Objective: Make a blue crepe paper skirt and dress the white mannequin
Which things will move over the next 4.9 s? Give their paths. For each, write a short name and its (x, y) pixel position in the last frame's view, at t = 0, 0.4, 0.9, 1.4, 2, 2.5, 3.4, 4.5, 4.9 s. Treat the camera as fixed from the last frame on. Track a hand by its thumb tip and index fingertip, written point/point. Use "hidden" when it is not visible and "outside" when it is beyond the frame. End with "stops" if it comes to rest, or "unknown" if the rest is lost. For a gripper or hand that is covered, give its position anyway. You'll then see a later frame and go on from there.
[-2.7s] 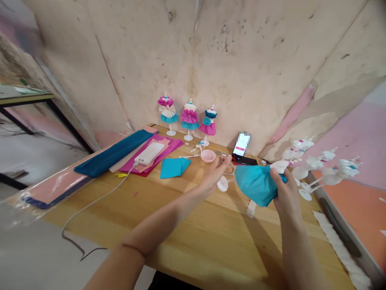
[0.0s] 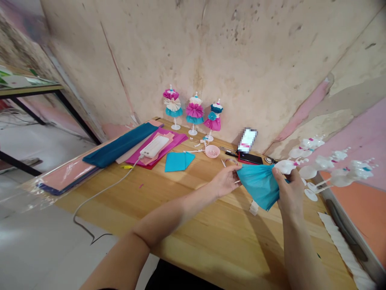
white miniature mannequin: hidden (283, 167) (285, 168) (285, 167) (285, 167) (251, 158) (239, 150) stops
blue crepe paper skirt: (261, 184) (261, 183) (263, 184) (263, 183) (263, 184) (245, 181) (239, 175) (238, 170) (239, 173)
left hand: (243, 167)/(243, 169) (250, 175)/(243, 164) (250, 174)/(247, 166) (250, 175)/(246, 171) (245, 169)/(244, 170) (251, 173)/(252, 158) (239, 158)/(240, 148) (237, 153)/(238, 145) (241, 156)/(241, 148)

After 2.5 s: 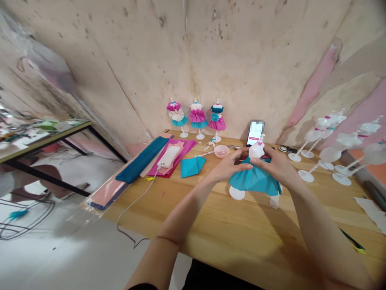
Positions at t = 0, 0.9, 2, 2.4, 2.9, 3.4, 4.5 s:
white miniature mannequin: (256, 152) (243, 146) (242, 141) (245, 143) stops
blue crepe paper skirt: (254, 176) (248, 171) (245, 166) (247, 169) stops
left hand: (256, 167)/(257, 151) (245, 154)/(244, 144) (241, 149)/(242, 142) (245, 152)/(244, 144) (247, 151)/(247, 143) (248, 152)/(248, 144) (248, 153)/(249, 146)

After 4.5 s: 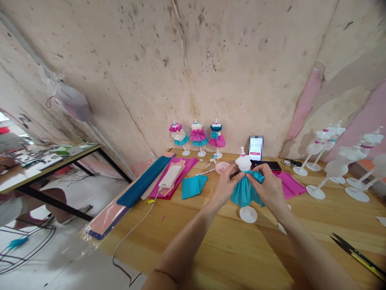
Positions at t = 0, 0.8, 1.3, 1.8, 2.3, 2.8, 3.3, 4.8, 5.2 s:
white miniature mannequin: (244, 164) (242, 163) (242, 164) (242, 164) (242, 164) (241, 163) (242, 164) (238, 161) (232, 157)
left hand: (245, 173)/(246, 165) (243, 172)/(245, 167) (245, 172)/(245, 166) (245, 173)/(246, 168) (244, 172)/(246, 165) (243, 172)/(244, 165) (244, 173)/(245, 166) (238, 169)/(239, 164) (233, 165)/(233, 160)
right hand: (248, 174)/(254, 173) (248, 174)/(247, 175) (248, 173)/(250, 176) (248, 174)/(250, 175) (247, 173)/(249, 175) (248, 173)/(246, 174) (247, 173)/(247, 174) (240, 188)/(242, 188) (241, 183)/(241, 174)

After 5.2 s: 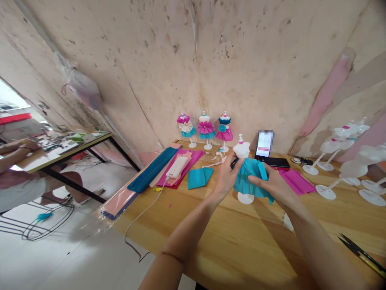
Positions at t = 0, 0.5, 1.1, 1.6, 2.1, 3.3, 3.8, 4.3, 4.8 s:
white miniature mannequin: (242, 151) (252, 158) stops
blue crepe paper skirt: (252, 178) (256, 187) stops
left hand: (243, 159)/(243, 154) (253, 166)/(255, 164) (254, 166)/(255, 162) (258, 170)/(257, 162) (255, 167)/(255, 168) (256, 167)/(257, 168) (254, 167)/(256, 162) (255, 167)/(256, 164) (253, 166)/(248, 154)
right hand: (250, 177)/(250, 168) (259, 169)/(259, 171) (258, 170)/(258, 173) (257, 171)/(260, 174) (259, 169)/(260, 169) (259, 169)/(264, 172) (259, 169)/(260, 171) stops

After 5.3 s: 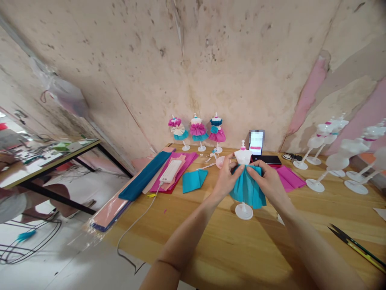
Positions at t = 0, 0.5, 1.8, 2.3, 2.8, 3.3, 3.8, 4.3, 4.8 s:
left hand: (245, 165)/(239, 153) (246, 167)/(240, 154) (245, 167)/(243, 156) stops

